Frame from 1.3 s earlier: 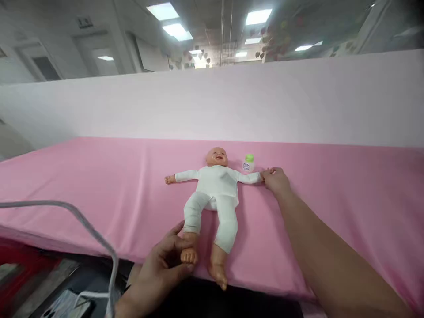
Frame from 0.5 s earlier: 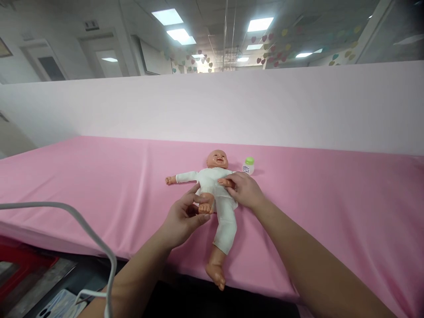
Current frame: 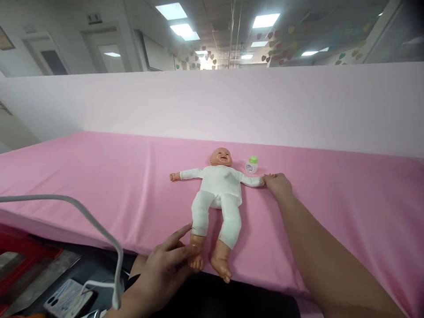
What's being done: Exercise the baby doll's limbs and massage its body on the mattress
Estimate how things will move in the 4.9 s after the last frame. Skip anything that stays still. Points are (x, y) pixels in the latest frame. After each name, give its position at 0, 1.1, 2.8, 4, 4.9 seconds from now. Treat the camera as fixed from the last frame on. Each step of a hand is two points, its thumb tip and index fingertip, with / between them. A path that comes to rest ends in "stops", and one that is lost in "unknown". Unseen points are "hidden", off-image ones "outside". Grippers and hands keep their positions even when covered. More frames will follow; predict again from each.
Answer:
left hand: (193, 260)/(204, 253) (180, 178)/(173, 179) (214, 180)/(217, 182) unknown
right hand: (264, 178)/(270, 178) (223, 301)/(221, 249) (235, 212)/(235, 193) (243, 267)/(236, 242) (232, 201)/(233, 186)

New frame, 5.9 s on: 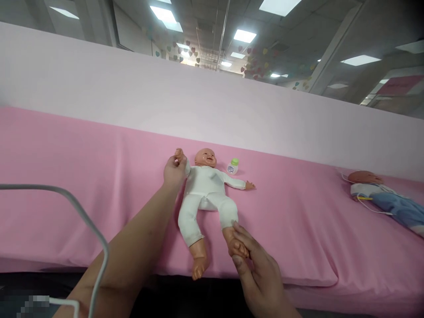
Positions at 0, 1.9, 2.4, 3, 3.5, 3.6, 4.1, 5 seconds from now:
left hand: (184, 158)/(183, 158) (180, 158)/(181, 159) (206, 178)/(207, 171) (172, 158)/(176, 163) (177, 157)/(179, 165) (189, 160)/(189, 166) (208, 177)/(205, 177) (172, 162)/(172, 164)
right hand: (235, 256)/(233, 230) (232, 257)/(229, 232) (224, 202)/(224, 187) (229, 257)/(226, 233) (230, 270)/(229, 246) (231, 259)/(230, 237) (223, 198)/(224, 188) (234, 267)/(230, 246)

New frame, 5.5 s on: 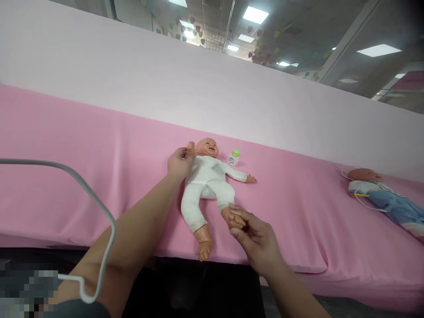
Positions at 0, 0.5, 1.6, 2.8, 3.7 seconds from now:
left hand: (197, 157)/(194, 154) (205, 166)/(206, 159) (198, 155)/(195, 156) (170, 152)/(167, 152) (209, 170)/(206, 161)
right hand: (231, 229)/(230, 211) (221, 184)/(222, 173) (230, 245)/(230, 225) (233, 250)/(232, 232) (237, 219)/(233, 215)

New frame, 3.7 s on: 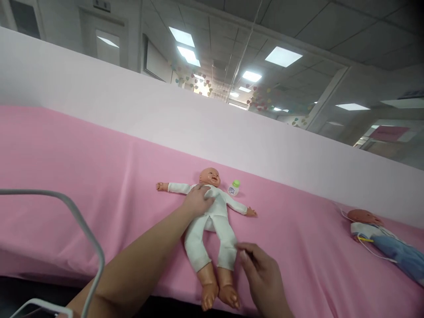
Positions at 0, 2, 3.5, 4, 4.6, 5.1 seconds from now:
baby doll in white outfit: (211, 207) (201, 207) (205, 206) (209, 205) stops
right hand: (239, 253)/(235, 248) (216, 198)/(217, 192) (232, 210)/(237, 212) (207, 248)/(204, 255) (214, 253)/(214, 259) (217, 234)/(211, 220)

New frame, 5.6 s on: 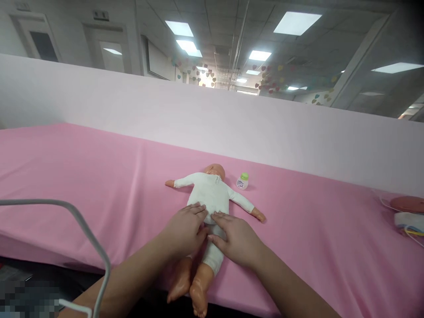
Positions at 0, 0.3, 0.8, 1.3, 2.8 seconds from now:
left hand: (205, 228)/(209, 211) (204, 223)/(211, 205) (210, 208)/(214, 197) (213, 206)/(214, 199) (212, 191)/(214, 184)
right hand: (210, 236)/(209, 215) (208, 236)/(211, 206) (208, 225)/(214, 198) (212, 221)/(214, 198) (215, 194)/(216, 184)

